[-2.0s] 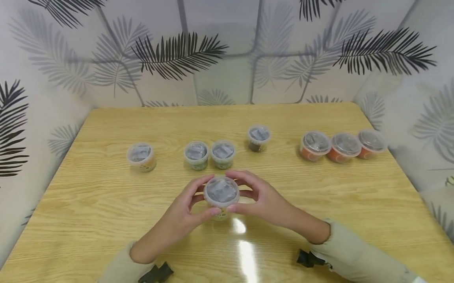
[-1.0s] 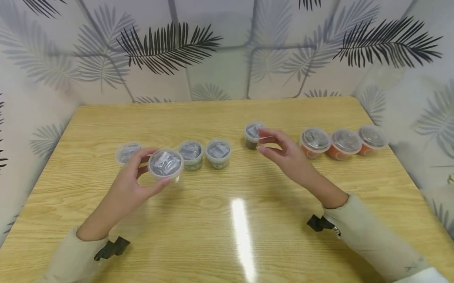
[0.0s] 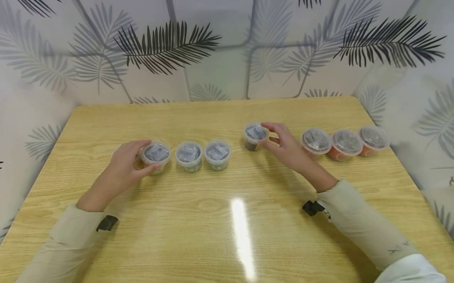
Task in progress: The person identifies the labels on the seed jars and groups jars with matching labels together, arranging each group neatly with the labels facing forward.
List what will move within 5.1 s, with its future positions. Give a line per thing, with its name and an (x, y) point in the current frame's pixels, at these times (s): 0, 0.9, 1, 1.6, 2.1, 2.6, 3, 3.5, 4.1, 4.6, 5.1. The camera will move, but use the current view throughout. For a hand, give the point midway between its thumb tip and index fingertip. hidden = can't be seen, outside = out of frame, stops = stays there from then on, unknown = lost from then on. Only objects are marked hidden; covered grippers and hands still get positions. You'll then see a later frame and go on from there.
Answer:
seed jar with yellow and black label: (255, 136) (255, 136) (255, 135) (254, 137) (255, 143) (252, 162) (234, 184) (231, 193) (232, 190) (230, 190) (230, 186)
left hand: (163, 153) (160, 153) (161, 155) (163, 155) (160, 152) (188, 168) (226, 178) (230, 179) (229, 178) (229, 176) (225, 174)
right hand: (259, 134) (256, 134) (256, 134) (256, 133) (256, 138) (256, 154) (243, 172) stops

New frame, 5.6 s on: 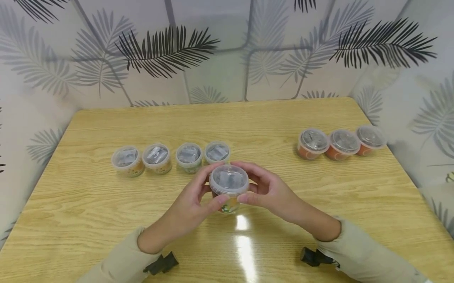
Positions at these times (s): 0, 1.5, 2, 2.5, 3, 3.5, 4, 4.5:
seed jar with yellow and black label: (229, 187) (231, 185) (231, 189) (229, 185) (218, 185) (137, 162) (87, 154) (97, 163)
left hand: (228, 177) (226, 176) (230, 179) (228, 177) (219, 178) (140, 158) (90, 153) (104, 160)
right hand: (236, 177) (242, 175) (238, 179) (238, 176) (237, 176) (278, 143) (305, 140) (305, 143)

